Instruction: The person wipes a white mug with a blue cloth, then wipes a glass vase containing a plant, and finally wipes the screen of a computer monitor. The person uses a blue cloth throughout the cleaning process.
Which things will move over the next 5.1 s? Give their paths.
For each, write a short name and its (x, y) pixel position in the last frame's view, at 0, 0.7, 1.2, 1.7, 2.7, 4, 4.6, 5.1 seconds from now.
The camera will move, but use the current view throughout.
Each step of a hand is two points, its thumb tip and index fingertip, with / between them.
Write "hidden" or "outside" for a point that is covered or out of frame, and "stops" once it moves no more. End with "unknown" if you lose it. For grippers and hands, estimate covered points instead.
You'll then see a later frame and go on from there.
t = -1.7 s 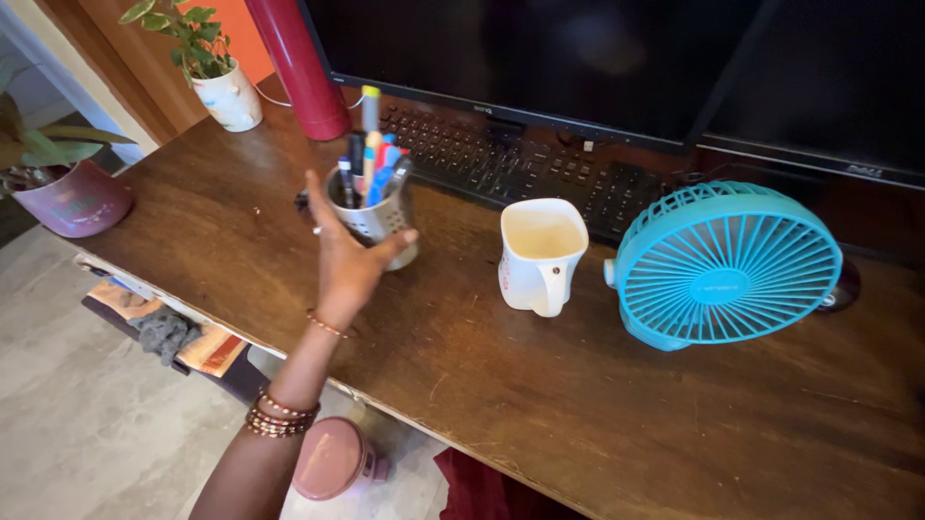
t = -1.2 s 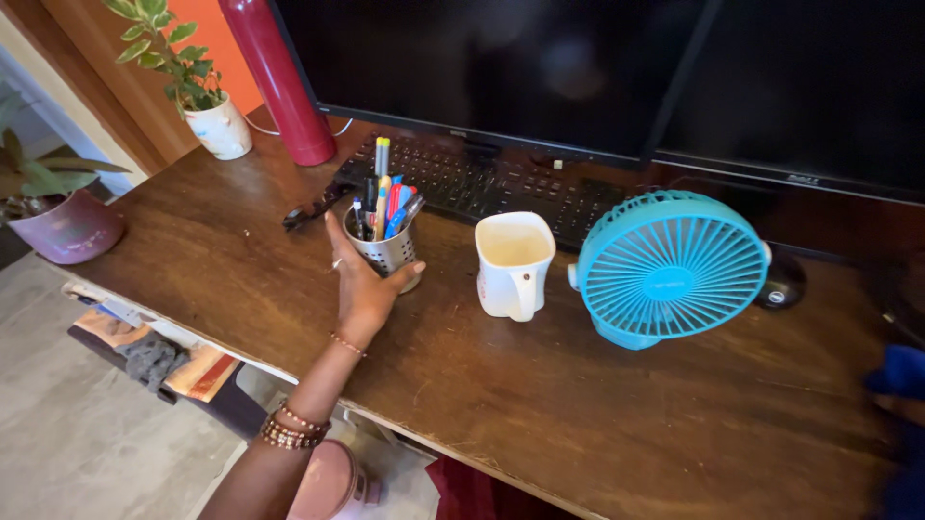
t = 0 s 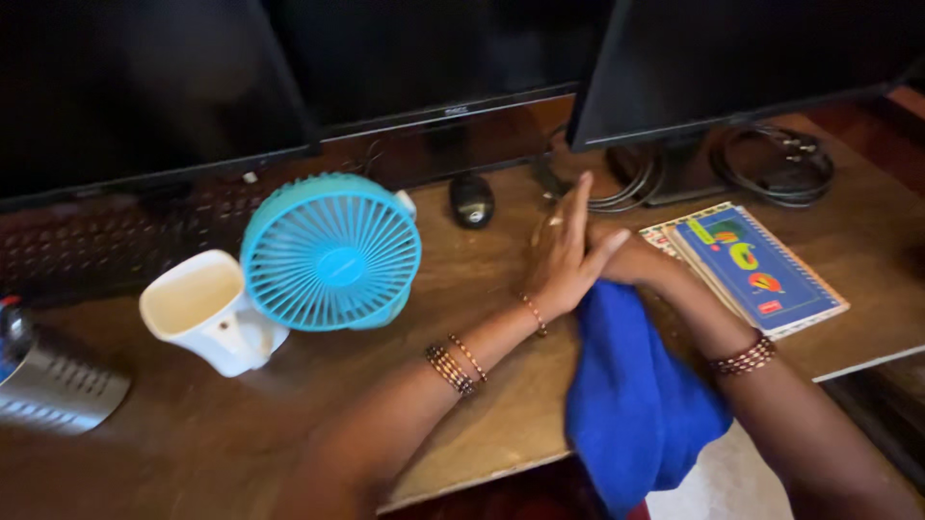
blue cloth: (636, 397) (632, 392) (633, 394) (638, 396) (641, 378) (608, 485) (612, 460) (703, 371)
round glass vase with plant: hidden outside outside outside outside (629, 277) (608, 281) (608, 281)
left hand: (624, 240)/(586, 174) (591, 240)/(553, 191) (591, 240)/(572, 199) (593, 241)/(570, 191) (584, 272)/(632, 244) (597, 410)/(620, 417) (616, 396)/(673, 390) (618, 334)/(564, 231)
right hand: (573, 264)/(562, 235) (561, 263)/(548, 233) (564, 263)/(548, 233) (580, 251)/(570, 225) outside (642, 293)/(665, 284) (659, 329)/(674, 271) (747, 311)/(772, 273)

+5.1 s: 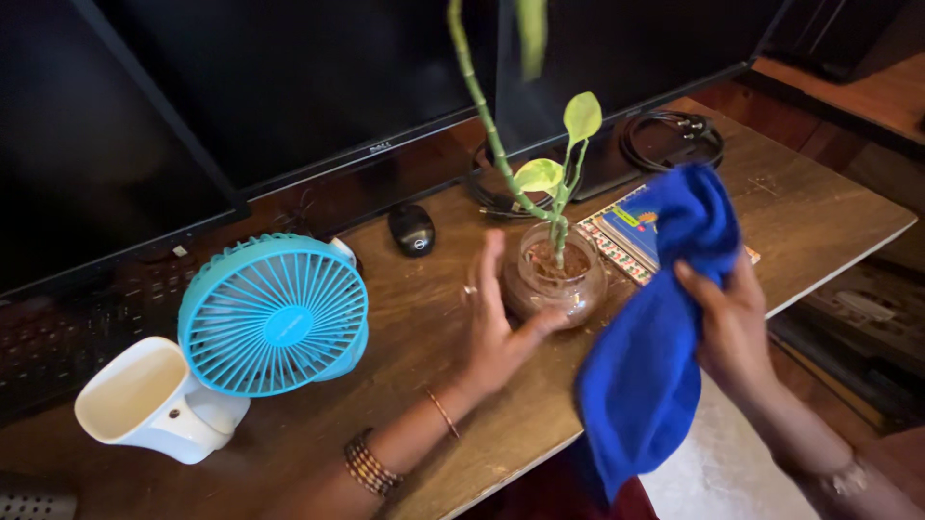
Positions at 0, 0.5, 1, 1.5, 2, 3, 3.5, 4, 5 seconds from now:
blue cloth: (653, 339) (634, 367) (599, 396) (624, 360) (614, 366) (639, 350) (637, 350) (598, 394) (640, 354)
round glass vase with plant: (555, 280) (546, 270) (548, 257) (549, 258) (540, 262) (549, 262) (544, 262) (543, 257) (540, 264)
left hand: (567, 324)/(498, 240) (554, 288)/(511, 198) (569, 282)/(509, 206) (557, 286)/(510, 195) (562, 286)/(499, 200) (555, 280)/(509, 204) (556, 277)/(502, 203) (566, 273)/(505, 209) (554, 273)/(497, 203)
right hand: (676, 276)/(689, 238) (586, 202)/(566, 219) (592, 264)/(591, 235) (580, 239)/(569, 226) (584, 236)/(568, 236) (558, 231)/(550, 237) (558, 222)/(554, 236) (582, 274)/(582, 249) (559, 207)/(541, 218)

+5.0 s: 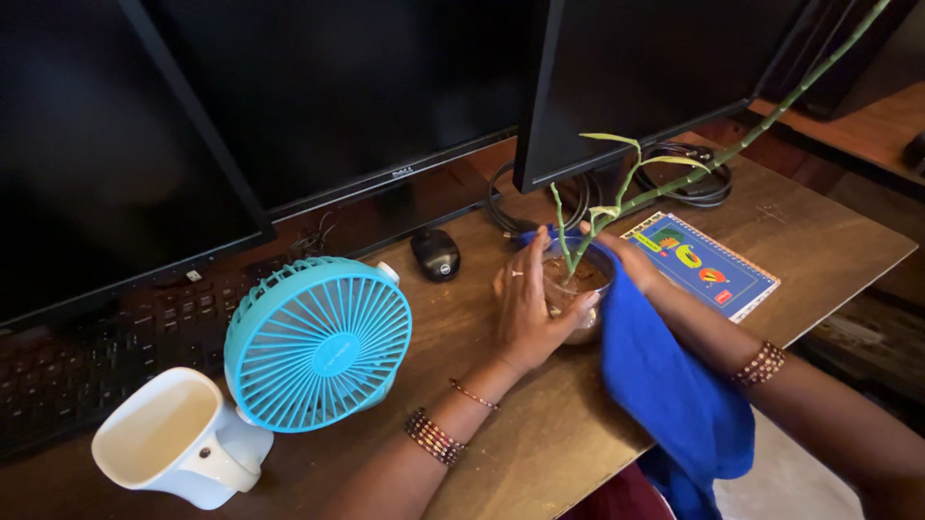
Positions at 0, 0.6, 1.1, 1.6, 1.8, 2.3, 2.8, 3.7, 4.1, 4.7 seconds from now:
blue cloth: (673, 384) (628, 434) (639, 410) (659, 384) (650, 392) (634, 423) (646, 417) (642, 406) (635, 434) (644, 400)
round glass vase with plant: (575, 289) (575, 285) (574, 279) (565, 282) (562, 279) stops
left hand: (596, 299)/(538, 227) (596, 295)/(537, 229) (589, 296)/(539, 227) (587, 294)/(534, 222) (585, 294)/(533, 225) (589, 294)/(529, 225) (578, 287)/(528, 221) (590, 294)/(529, 227) (593, 295)/(533, 227) (583, 293)/(530, 221)
right hand: (588, 232)/(568, 243) (621, 314)/(618, 287) (621, 262)/(605, 265) (583, 245)/(565, 239) (597, 241)/(579, 247) (597, 325)/(605, 283) (620, 285)/(624, 273) (607, 263)/(592, 262) (596, 348)/(603, 297) (607, 263)/(601, 256)

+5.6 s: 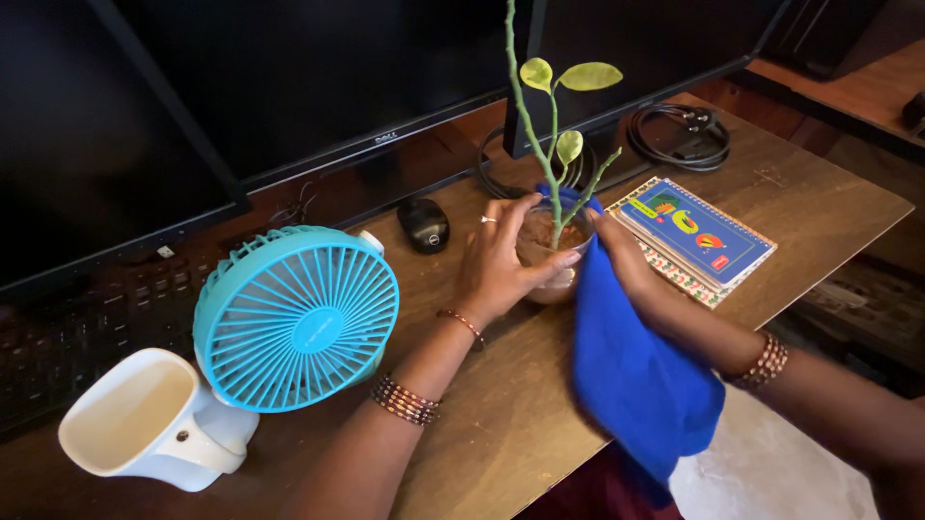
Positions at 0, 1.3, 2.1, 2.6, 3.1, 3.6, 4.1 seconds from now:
blue cloth: (642, 364) (611, 419) (645, 402) (651, 369) (659, 336) (653, 334) (648, 332)
round glass vase with plant: (551, 253) (565, 256) (557, 253) (560, 258) (543, 258) (531, 261) (533, 262)
left hand: (574, 261)/(538, 197) (559, 239)/(537, 195) (550, 234)/(536, 189) (548, 234)/(534, 187) (534, 234)/(523, 177) (500, 213)/(483, 164) (502, 215)/(497, 178)
right hand: (597, 217)/(578, 222) (530, 354)/(526, 338) (599, 327)/(596, 305) (617, 236)/(611, 232) (537, 197)/(517, 191) (565, 211)/(560, 206) (540, 199)/(528, 204)

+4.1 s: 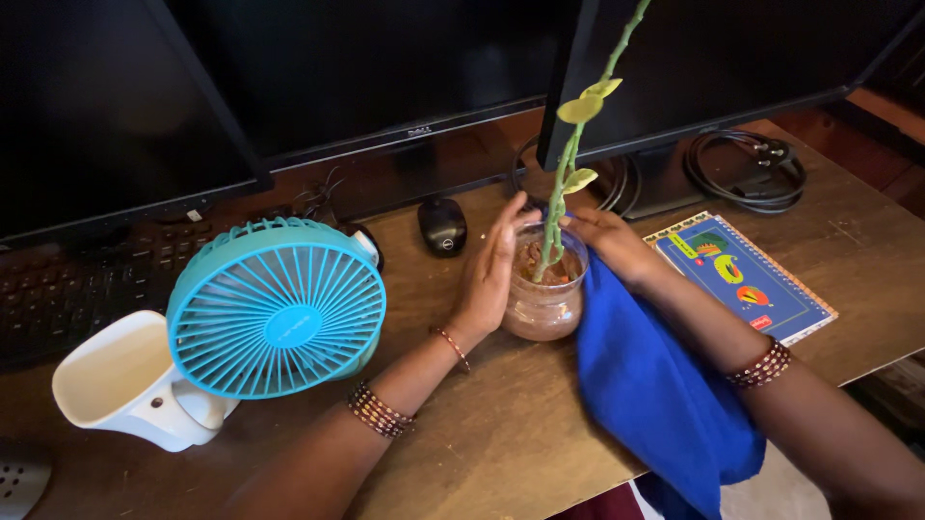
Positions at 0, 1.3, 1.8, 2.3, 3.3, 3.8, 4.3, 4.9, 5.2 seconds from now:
left hand: (511, 233)/(517, 193) (537, 274)/(509, 185) (550, 291)/(518, 191) (552, 292)/(520, 192) (552, 294)/(522, 199) (554, 294)/(523, 201) (553, 291)/(522, 202) (554, 293)/(526, 202) (542, 284)/(519, 198)
right hand: (565, 220)/(553, 222) (575, 230)/(564, 231) (600, 281)/(576, 222) (594, 256)/(563, 225) (624, 262)/(587, 246) (604, 263)/(563, 228) (621, 272)/(584, 246) (619, 263)/(578, 235) (617, 264)/(580, 235)

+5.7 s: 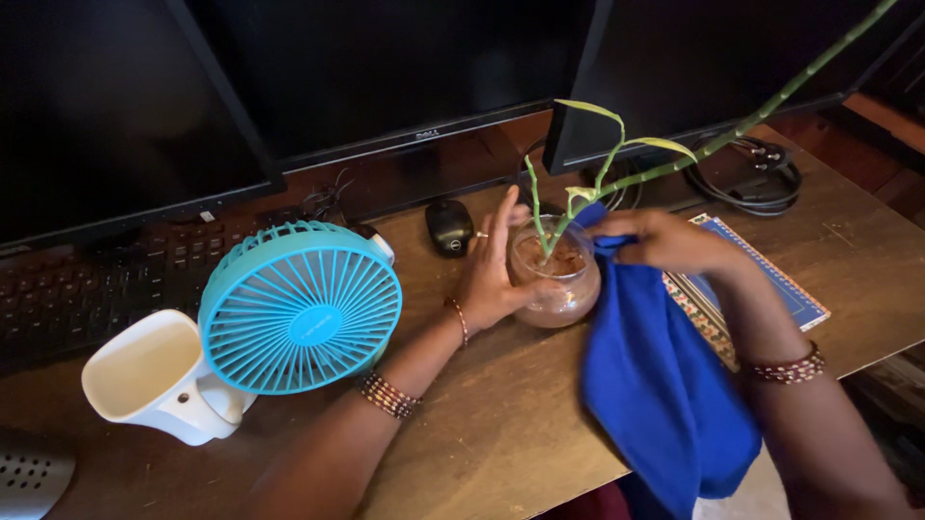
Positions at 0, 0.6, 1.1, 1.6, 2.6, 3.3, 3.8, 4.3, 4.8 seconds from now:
left hand: (561, 292)/(513, 188) (555, 285)/(539, 202) (577, 288)/(547, 201) (579, 283)/(547, 197) (588, 287)/(540, 188) (582, 289)/(539, 185) (582, 293)/(540, 179) (585, 294)/(539, 178) (592, 296)/(537, 181)
right hand: (621, 266)/(582, 235) (605, 267)/(567, 231) (631, 267)/(596, 238) (614, 264)/(578, 227) (611, 267)/(580, 234) (605, 270)/(572, 241) (618, 264)/(588, 236) (592, 267)/(572, 246) (625, 260)/(592, 236)

